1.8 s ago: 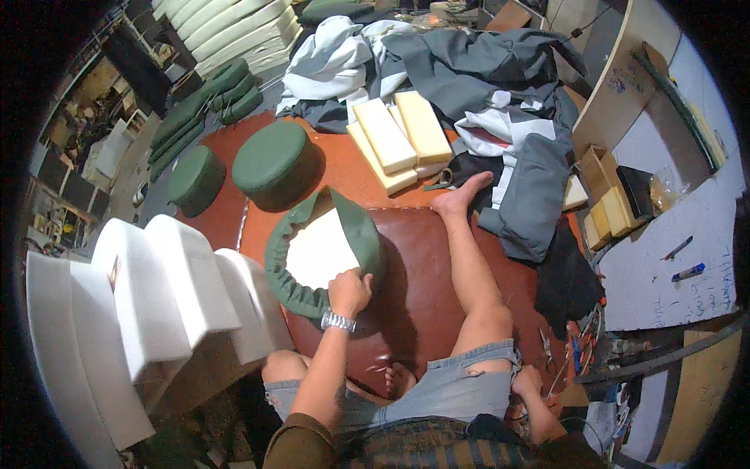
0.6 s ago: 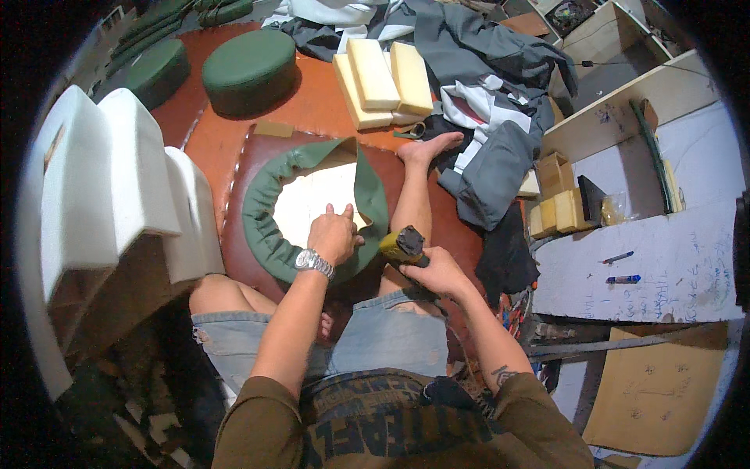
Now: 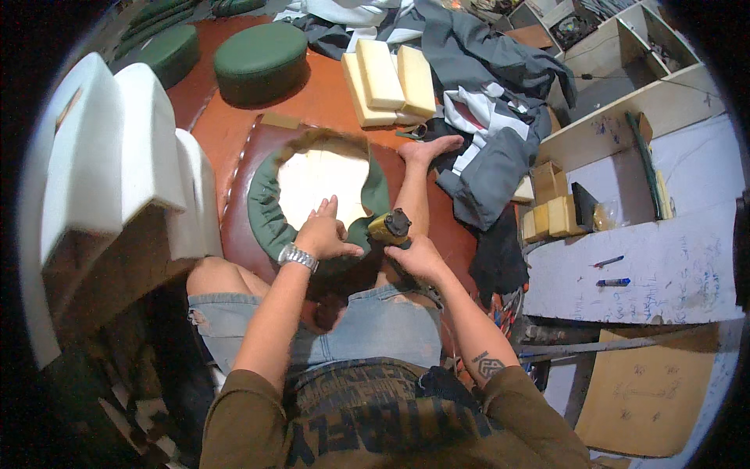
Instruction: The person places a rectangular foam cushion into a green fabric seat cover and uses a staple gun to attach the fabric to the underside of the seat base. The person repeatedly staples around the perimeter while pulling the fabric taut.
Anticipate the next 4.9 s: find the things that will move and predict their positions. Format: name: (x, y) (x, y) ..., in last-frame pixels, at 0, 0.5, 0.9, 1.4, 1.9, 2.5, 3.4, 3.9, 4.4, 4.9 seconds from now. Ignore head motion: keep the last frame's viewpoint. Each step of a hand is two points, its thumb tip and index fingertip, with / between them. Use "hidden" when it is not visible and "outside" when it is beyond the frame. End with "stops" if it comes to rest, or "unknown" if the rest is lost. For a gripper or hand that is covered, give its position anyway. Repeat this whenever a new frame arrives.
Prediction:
round seat with green cover and exposed wooden base: (319, 199) (320, 202) (320, 202) (321, 202) (318, 204) (315, 215) stops
yellow and black pneumatic staple gun: (393, 236) (386, 242) (380, 246) (375, 253) (400, 246) (422, 256) (390, 246) (396, 251) (390, 256) (456, 312)
left hand: (354, 243)/(338, 238) (349, 240)/(342, 228) (351, 235)/(342, 224) (339, 240)/(340, 210) (330, 246)/(332, 224) (364, 240)/(350, 232) (361, 247)/(343, 244) (359, 245)/(352, 238) (356, 245)/(351, 241) (260, 207)/(251, 221)
right hand: (387, 248)/(394, 245) (383, 255)/(393, 248) (369, 261)/(382, 253) (363, 266)/(374, 258) (391, 262)/(399, 254) (419, 270)/(421, 260) (387, 260)/(396, 253) (389, 263)/(399, 257) (386, 268)/(396, 261) (446, 310)/(451, 313)

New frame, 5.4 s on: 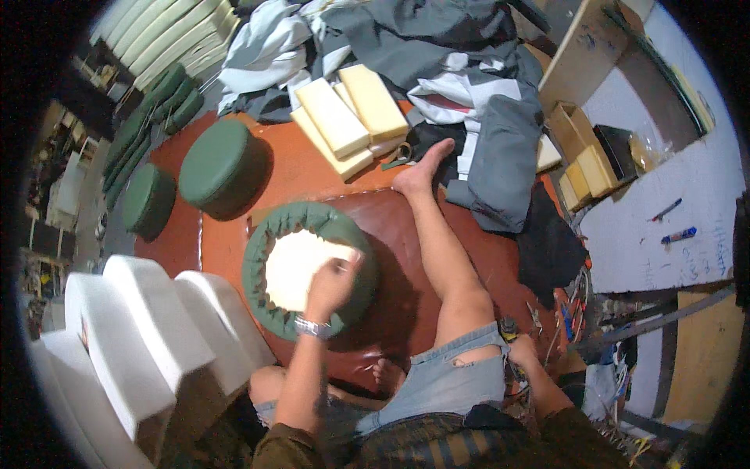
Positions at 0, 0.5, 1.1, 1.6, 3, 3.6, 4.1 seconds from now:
round seat with green cover and exposed wooden base: (308, 271) (315, 288) (318, 281) (318, 283) (320, 295) stops
yellow and black pneumatic staple gun: (509, 340) (509, 332) (411, 309) (393, 307) (403, 286) (405, 298) (418, 304)
left hand: (353, 259)/(338, 266) (363, 316)/(354, 316) (367, 299)/(348, 288) (364, 305)/(348, 289) (364, 293)/(356, 290) (370, 301)/(356, 307) (373, 306)/(363, 300)
right hand: (503, 346)/(511, 345) (498, 334)/(500, 337) (410, 328)/(420, 320) (397, 326)/(408, 314) (406, 306)/(414, 289) (403, 318)/(408, 301) (415, 327)/(421, 312)

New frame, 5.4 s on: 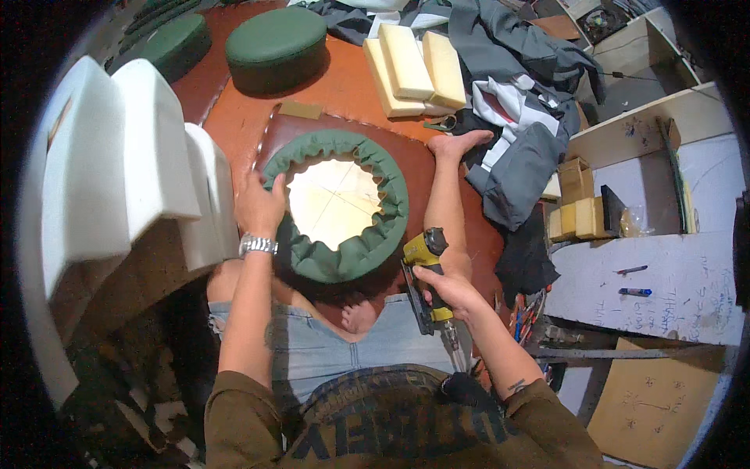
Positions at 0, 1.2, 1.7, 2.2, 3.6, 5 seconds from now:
yellow and black pneumatic staple gun: (427, 267) (417, 239) (419, 235) (419, 236) (434, 240) (415, 263)
left hand: (280, 174)/(262, 174) (397, 258)/(373, 245) (388, 254)/(360, 248) (390, 255)/(366, 245) (374, 239)/(361, 209) (375, 247)/(364, 241)
right hand: (414, 267)/(416, 282) (404, 247)/(409, 248) (406, 246)/(414, 245) (407, 247)/(417, 246) (424, 255)/(426, 240) (404, 281)/(411, 268)

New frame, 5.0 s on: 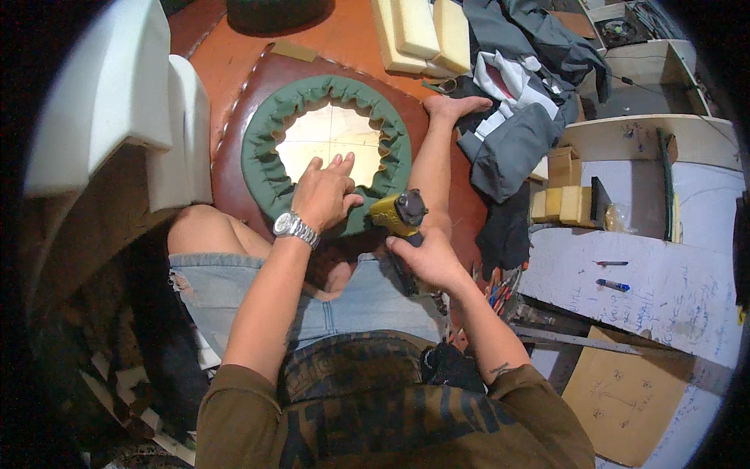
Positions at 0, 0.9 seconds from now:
left hand: (357, 202)/(346, 195) (351, 176)/(347, 169)
right hand: (388, 241)/(394, 228) (502, 302)/(497, 292)

